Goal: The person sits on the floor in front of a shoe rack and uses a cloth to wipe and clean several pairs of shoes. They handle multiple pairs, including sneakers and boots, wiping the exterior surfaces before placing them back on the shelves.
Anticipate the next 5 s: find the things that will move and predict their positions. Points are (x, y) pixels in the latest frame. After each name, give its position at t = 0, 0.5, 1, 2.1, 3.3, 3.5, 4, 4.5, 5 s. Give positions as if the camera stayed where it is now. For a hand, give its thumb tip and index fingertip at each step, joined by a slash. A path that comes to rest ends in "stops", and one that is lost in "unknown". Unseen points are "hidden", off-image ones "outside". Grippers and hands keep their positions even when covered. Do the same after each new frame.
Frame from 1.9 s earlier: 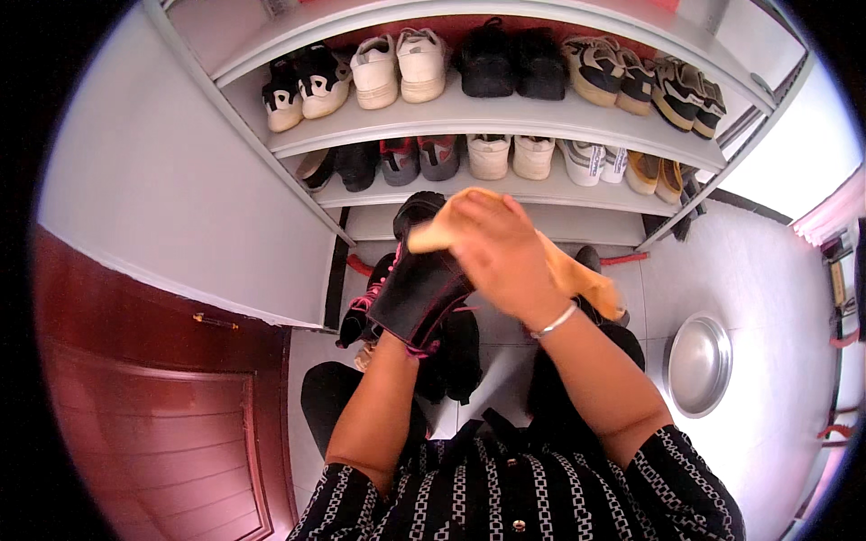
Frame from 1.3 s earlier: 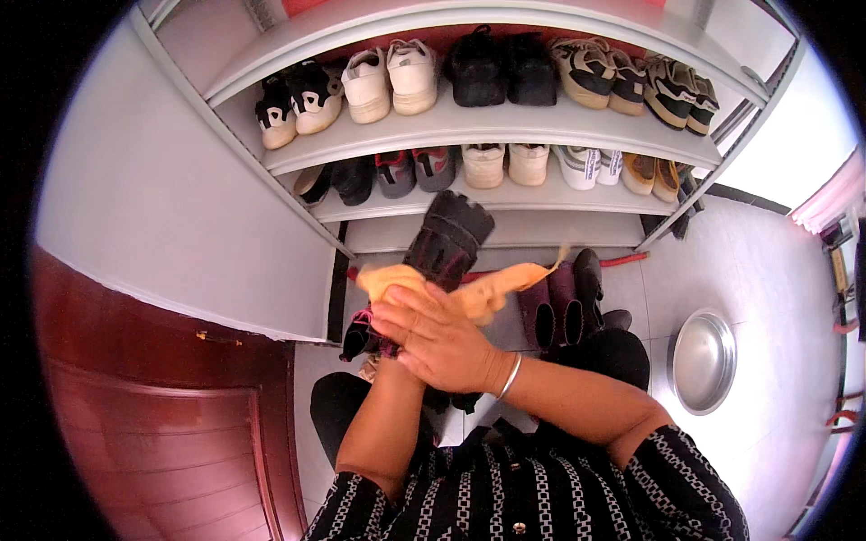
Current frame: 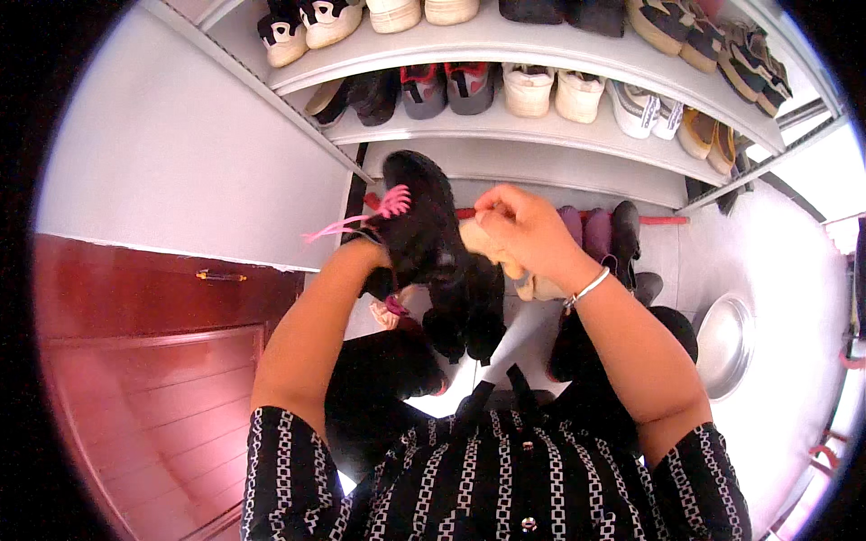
yellow cloth: (498, 256) (523, 275) (513, 286) (580, 295) (589, 264) (592, 259) (574, 274) (576, 255) (577, 228)
black boot with pink laces: (417, 223) (444, 246) (436, 247) (448, 270) stops
tall black lace-up boot: (445, 322) (445, 322) (445, 322) (469, 325) (487, 298) (480, 299) (489, 293) (491, 211) (507, 236)
left hand: (403, 233)/(422, 212) (445, 238)/(455, 227) (409, 262)/(419, 256) (464, 338)/(461, 313) (481, 331)/(480, 324) (478, 337)/(474, 329) (469, 298)/(473, 306) (544, 318)/(520, 322) (443, 238)/(447, 189)
right hand: (482, 215)/(481, 214) (493, 230)/(495, 220) (489, 246)/(494, 231) (532, 228)/(534, 218) (567, 203)/(570, 194) (572, 194)/(576, 185) (541, 227)/(557, 229) (516, 189)/(510, 182) (533, 185)/(527, 170)

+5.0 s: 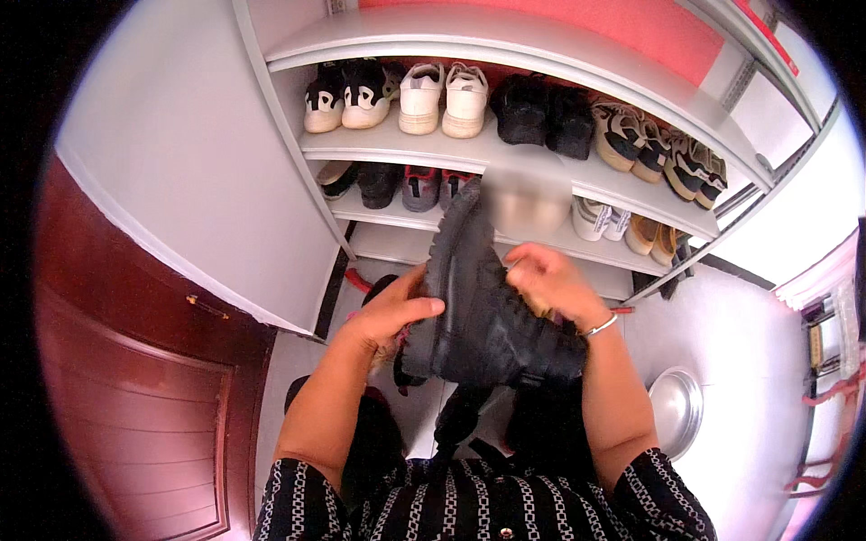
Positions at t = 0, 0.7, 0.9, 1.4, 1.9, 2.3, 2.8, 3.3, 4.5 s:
yellow cloth: (539, 306) (425, 248) (435, 271) (417, 250) (492, 192) (422, 277) (416, 225) (616, 321) (446, 314)
tall black lace-up boot: (484, 311) (504, 328) (460, 358) (448, 351) (409, 274) (371, 240) (361, 237) (393, 284) (447, 248)
left hand: (440, 305)/(439, 271) (464, 289)/(467, 252) (466, 309)/(463, 269) (446, 316)/(432, 259) (437, 321)/(412, 240) (375, 250)/(364, 228) (384, 253)/(366, 214) (345, 248)/(395, 242) (409, 250)/(441, 249)
right hand: (509, 272)/(504, 262) (414, 324)/(421, 278) (426, 276)/(431, 236) (416, 277)/(439, 226) (492, 194)/(494, 186) (409, 324)/(406, 310) (417, 266)/(420, 239) (668, 284)/(655, 267) (432, 400)/(429, 383)

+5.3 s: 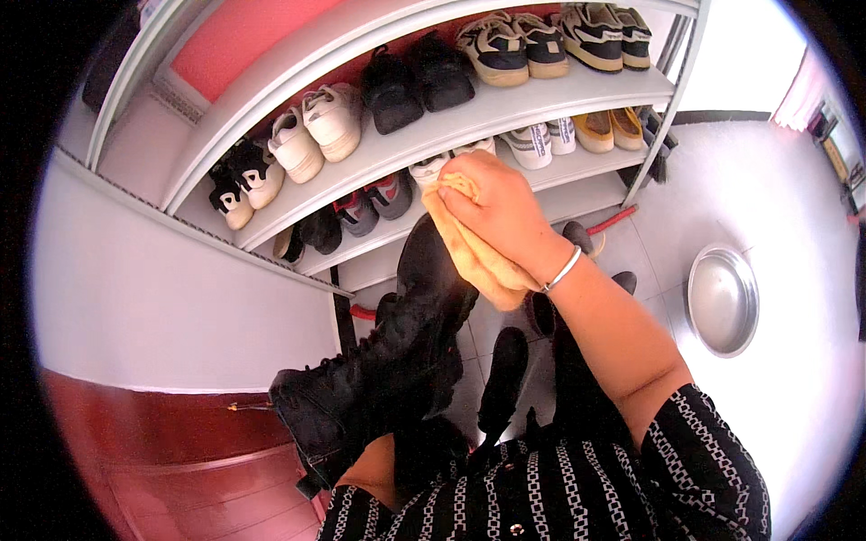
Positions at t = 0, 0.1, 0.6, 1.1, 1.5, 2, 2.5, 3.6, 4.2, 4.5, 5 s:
yellow cloth: (474, 252) (477, 262) (425, 321) (531, 242) (510, 230) (507, 258) (552, 271) (370, 245) (387, 224) (390, 232) hidden
tall black lace-up boot: (390, 354) (393, 361) (353, 325) (478, 300) (459, 294) (473, 305) stops
tall black lace-up boot: (502, 381) (502, 381) (502, 381) (502, 381) (502, 381) (505, 350) (505, 345) (314, 348) (322, 336) (336, 367) (333, 319)
left hand: (368, 300)/(404, 281) (373, 301)/(408, 283) (365, 286)/(400, 275) (452, 307)/(469, 314) (435, 318)/(447, 320) (499, 382)/(491, 375) (474, 362)/(475, 324) (415, 304)/(405, 290) (410, 304)/(405, 290) (408, 295)/(396, 277) (368, 300)/(354, 281)
right hand: (446, 194)/(449, 178) (450, 205)/(452, 189) (431, 280)/(435, 271) (526, 212)/(531, 205) (502, 209)/(507, 199) (496, 222)/(501, 210) (513, 255)/(514, 233) (372, 244)/(363, 229) (386, 220)/(379, 213) (362, 304)/(340, 281) (398, 289)/(404, 285)

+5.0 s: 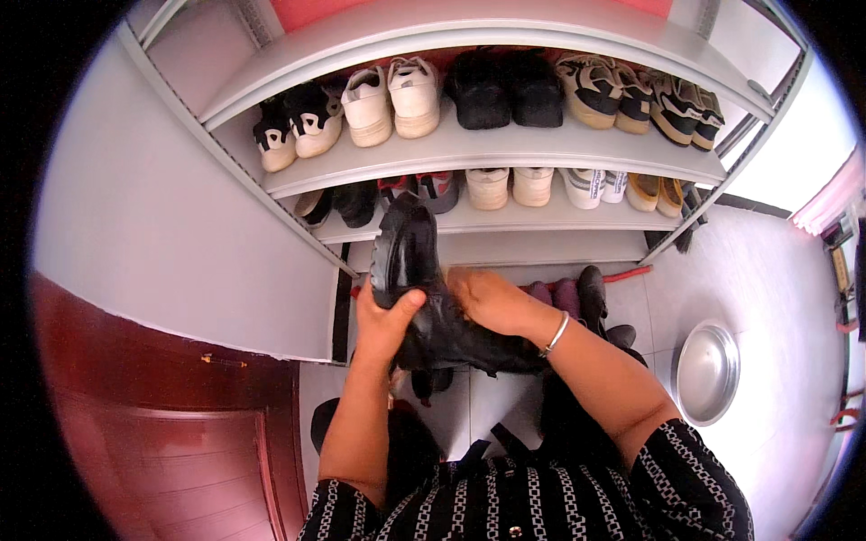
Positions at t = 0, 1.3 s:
tall black lace-up boot: (436, 311) (389, 267)
left hand: (428, 292)/(407, 266) (318, 259)/(349, 245)
right hand: (456, 288)/(456, 285) (454, 308)/(447, 285)

